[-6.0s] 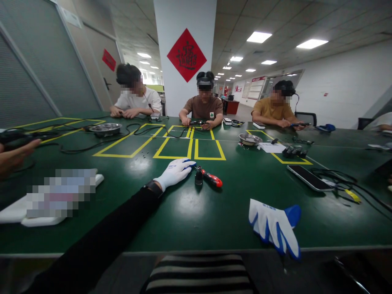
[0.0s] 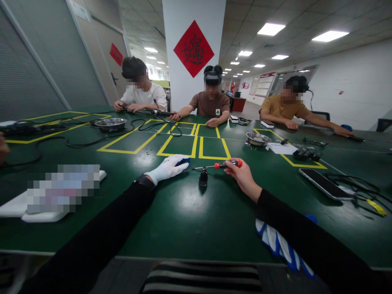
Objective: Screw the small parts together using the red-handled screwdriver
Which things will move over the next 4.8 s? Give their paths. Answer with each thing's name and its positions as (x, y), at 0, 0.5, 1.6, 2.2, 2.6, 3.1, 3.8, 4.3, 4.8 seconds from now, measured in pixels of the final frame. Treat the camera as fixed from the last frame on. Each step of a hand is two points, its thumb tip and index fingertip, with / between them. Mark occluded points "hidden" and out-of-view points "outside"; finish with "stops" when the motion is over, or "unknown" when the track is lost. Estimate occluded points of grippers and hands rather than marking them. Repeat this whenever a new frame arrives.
red-handled screwdriver: (219, 166) (217, 167) (221, 164) (215, 170) (210, 174) (210, 176) (210, 175) (210, 176) hidden
left hand: (188, 165)/(189, 159) (189, 167)/(191, 158) (192, 159)/(195, 163) (185, 152)/(185, 155) (188, 155)/(194, 159) (212, 184)/(210, 180) (214, 187)/(210, 182) (199, 171)/(202, 154) (207, 183)/(210, 163)
right hand: (226, 162)/(229, 160) (224, 161)/(227, 160) (232, 159)/(233, 158) (219, 174)/(226, 173) (216, 176)/(217, 176) (214, 188)/(206, 184) (214, 187)/(209, 186) (217, 177)/(214, 177) (210, 178)/(207, 178)

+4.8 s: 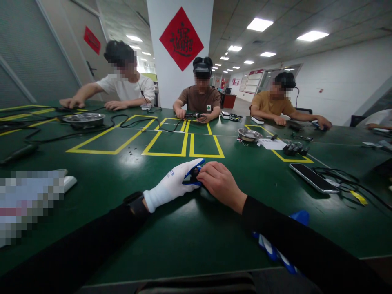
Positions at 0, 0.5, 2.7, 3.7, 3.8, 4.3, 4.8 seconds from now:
red-handled screwdriver: hidden hidden hidden (223, 150) (225, 160) stops
left hand: (199, 184)/(201, 162) (199, 185)/(201, 162) (202, 174)/(204, 163) (205, 182)/(205, 165) (205, 181)/(205, 165) (204, 182)/(206, 166) (203, 185)/(204, 163)
right hand: (202, 179)/(199, 179) (200, 180)/(198, 181) (208, 182)/(204, 182) (234, 152)/(233, 152) (236, 150)/(231, 152) (226, 157)/(223, 158) (226, 157)/(220, 152)

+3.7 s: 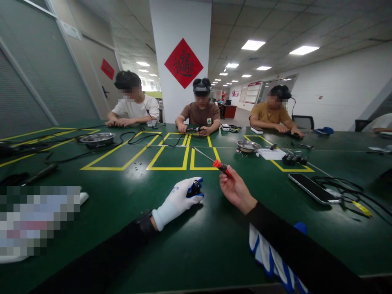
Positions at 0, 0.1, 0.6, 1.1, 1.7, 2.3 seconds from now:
red-handled screwdriver: (218, 165) (220, 174) (217, 177) (217, 176) (227, 179) (224, 183)
right hand: (228, 166)/(227, 167) (230, 165)/(226, 166) (220, 171)/(218, 172) (220, 172)/(215, 167) (222, 182)/(218, 179) (215, 189)/(212, 184)

